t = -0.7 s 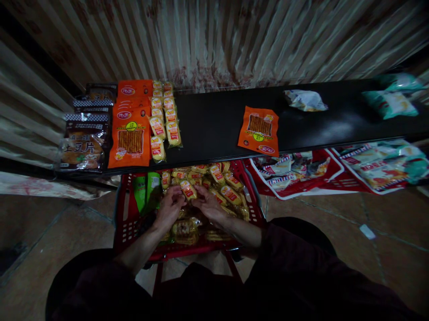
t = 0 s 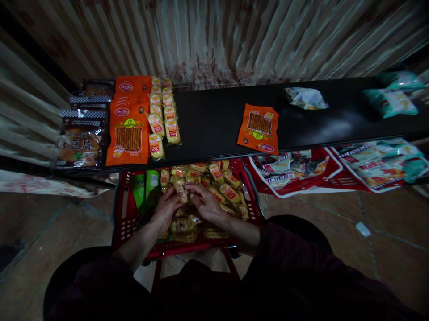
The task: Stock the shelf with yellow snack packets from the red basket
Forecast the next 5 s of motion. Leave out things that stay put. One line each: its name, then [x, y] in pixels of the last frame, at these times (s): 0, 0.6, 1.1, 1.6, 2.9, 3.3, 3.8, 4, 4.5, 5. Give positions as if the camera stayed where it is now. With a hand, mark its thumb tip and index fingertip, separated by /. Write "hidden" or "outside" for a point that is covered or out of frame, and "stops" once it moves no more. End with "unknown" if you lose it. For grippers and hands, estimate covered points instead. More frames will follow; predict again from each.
yellow snack packet with red label: [181, 192] [182, 194] [183, 195] [181, 189] [188, 187] [182, 159] [175, 139] stops
left hand: [184, 193]/[182, 188] [184, 194]/[182, 189] [181, 194]/[179, 190] [181, 193]/[181, 188] [187, 197]/[184, 182] [180, 175]/[176, 157] [175, 153]/[173, 136] [176, 154]/[173, 137] [174, 153]/[171, 138] [172, 157]/[168, 140]
right hand: [192, 197]/[183, 189] [192, 199]/[182, 187] [190, 199]/[181, 186] [187, 197]/[182, 186] [190, 195]/[187, 182] [186, 168]/[182, 156] [180, 146]/[176, 138] [179, 146]/[176, 139] [178, 147]/[177, 135] [178, 147]/[179, 133]

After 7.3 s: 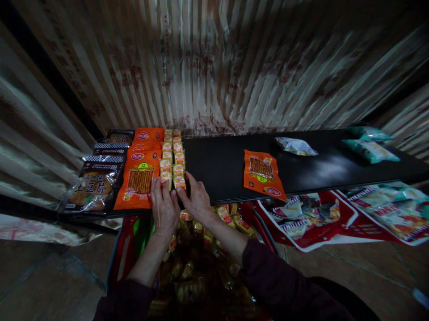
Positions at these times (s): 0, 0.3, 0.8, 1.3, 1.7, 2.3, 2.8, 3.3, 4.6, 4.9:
left hand: [174, 192]/[170, 181] [177, 194]/[172, 182] [183, 195]/[174, 180] [185, 192]/[178, 179] [183, 192]/[179, 180] [180, 193]/[174, 179] [181, 195]/[171, 179] [184, 203]/[178, 188] [192, 289]/[195, 289] [187, 295]/[189, 288]
right hand: [180, 189]/[187, 174] [182, 186]/[188, 174] [185, 182]/[188, 172] [189, 178]/[189, 171] [188, 180]/[190, 171] [186, 181]/[187, 170] [181, 182]/[184, 168] [190, 196]/[189, 180] [198, 276]/[193, 277] [199, 282]/[196, 283]

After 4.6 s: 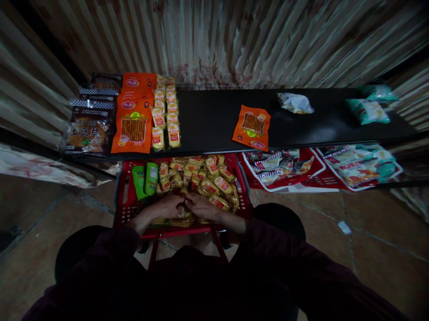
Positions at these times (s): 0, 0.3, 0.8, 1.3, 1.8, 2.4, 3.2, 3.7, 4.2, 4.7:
yellow snack packet with red label: hidden hidden hidden [181, 194] [179, 188] [180, 185] [179, 186] [178, 186] [182, 186] [182, 186]
left hand: [181, 209]/[184, 210] [177, 212]/[179, 209] [178, 210]/[178, 211] [182, 193]/[185, 194] [178, 174]/[178, 176] [178, 173]/[177, 175] [178, 176]/[176, 177] [171, 175]/[173, 178] [179, 181]/[176, 181] [181, 182]/[176, 177]
right hand: [186, 202]/[182, 203] [186, 205]/[184, 207] [185, 203]/[182, 204] [185, 195]/[182, 195] [184, 188]/[181, 187] [185, 186]/[183, 184] [185, 186]/[179, 178] [180, 192]/[177, 181] [186, 185]/[180, 184] [187, 184]/[180, 187]

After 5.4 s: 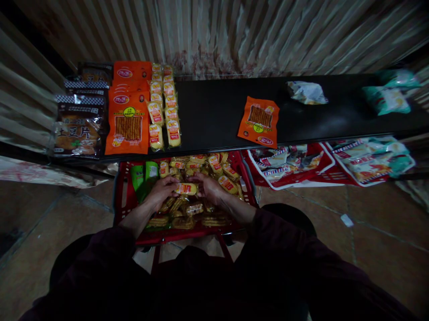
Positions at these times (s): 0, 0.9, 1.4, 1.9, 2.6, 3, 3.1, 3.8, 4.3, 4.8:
yellow snack packet with red label: [186, 189] [184, 187] [182, 186] [183, 184] [184, 184] [186, 180] [186, 175] [172, 151] [157, 144] [153, 137]
left hand: [182, 185]/[179, 184] [179, 185]/[178, 180] [180, 181]/[177, 175] [184, 186]/[181, 179] [183, 187]/[180, 178] [181, 185]/[179, 173] [180, 181]/[178, 169] [167, 158]/[165, 146] [152, 153]/[151, 142] [151, 147]/[149, 137]
right hand: [197, 172]/[189, 180] [192, 177]/[187, 180] [186, 185]/[183, 185] [186, 184]/[185, 181] [189, 185]/[186, 180] [190, 185]/[187, 174] [189, 181]/[186, 171] [174, 158]/[173, 147] [162, 154]/[160, 143] [159, 150]/[158, 137]

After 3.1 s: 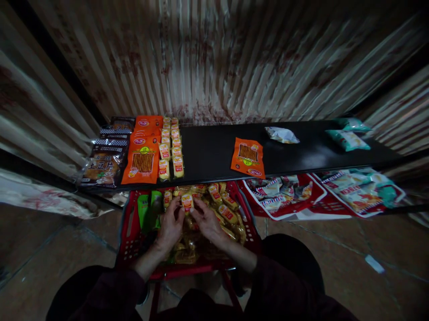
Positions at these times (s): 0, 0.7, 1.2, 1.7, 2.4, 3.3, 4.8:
yellow snack packet with red label: [188, 202] [177, 181] [165, 176] [163, 170] [160, 164] [162, 162] [166, 163]
left hand: [182, 209]/[181, 198] [173, 187]/[171, 177] [161, 183]/[160, 173] [160, 177]/[159, 170] [158, 171]/[159, 166] [160, 174]/[159, 164] [165, 172]/[157, 158]
right hand: [191, 208]/[188, 199] [178, 187]/[178, 178] [168, 184]/[167, 175] [166, 181]/[165, 170] [163, 172]/[165, 161] [168, 176]/[167, 159] [169, 166]/[178, 152]

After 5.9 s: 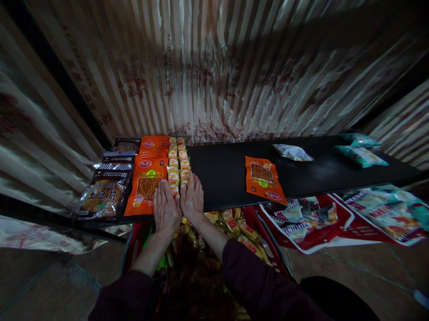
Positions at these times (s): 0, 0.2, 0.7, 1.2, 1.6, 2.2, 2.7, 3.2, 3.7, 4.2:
yellow snack packet with red label: hidden hidden hidden hidden hidden hidden hidden [194, 247] [209, 244] [208, 241]
left hand: [177, 196]/[166, 180] [178, 196]/[166, 182] [178, 199]/[167, 183] [179, 201]/[164, 185] [193, 229]/[192, 207] [191, 265]/[184, 246] [184, 256]/[185, 246] [187, 246]/[189, 246] [201, 249]/[197, 244] [207, 253]/[204, 247]
right hand: [185, 186]/[190, 172] [186, 185]/[190, 171] [185, 183]/[191, 170] [193, 196]/[199, 180] [202, 242]/[199, 220] [207, 285]/[199, 269] [195, 258]/[189, 248] [208, 252]/[205, 249] [215, 235]/[213, 235] [214, 232]/[214, 231]

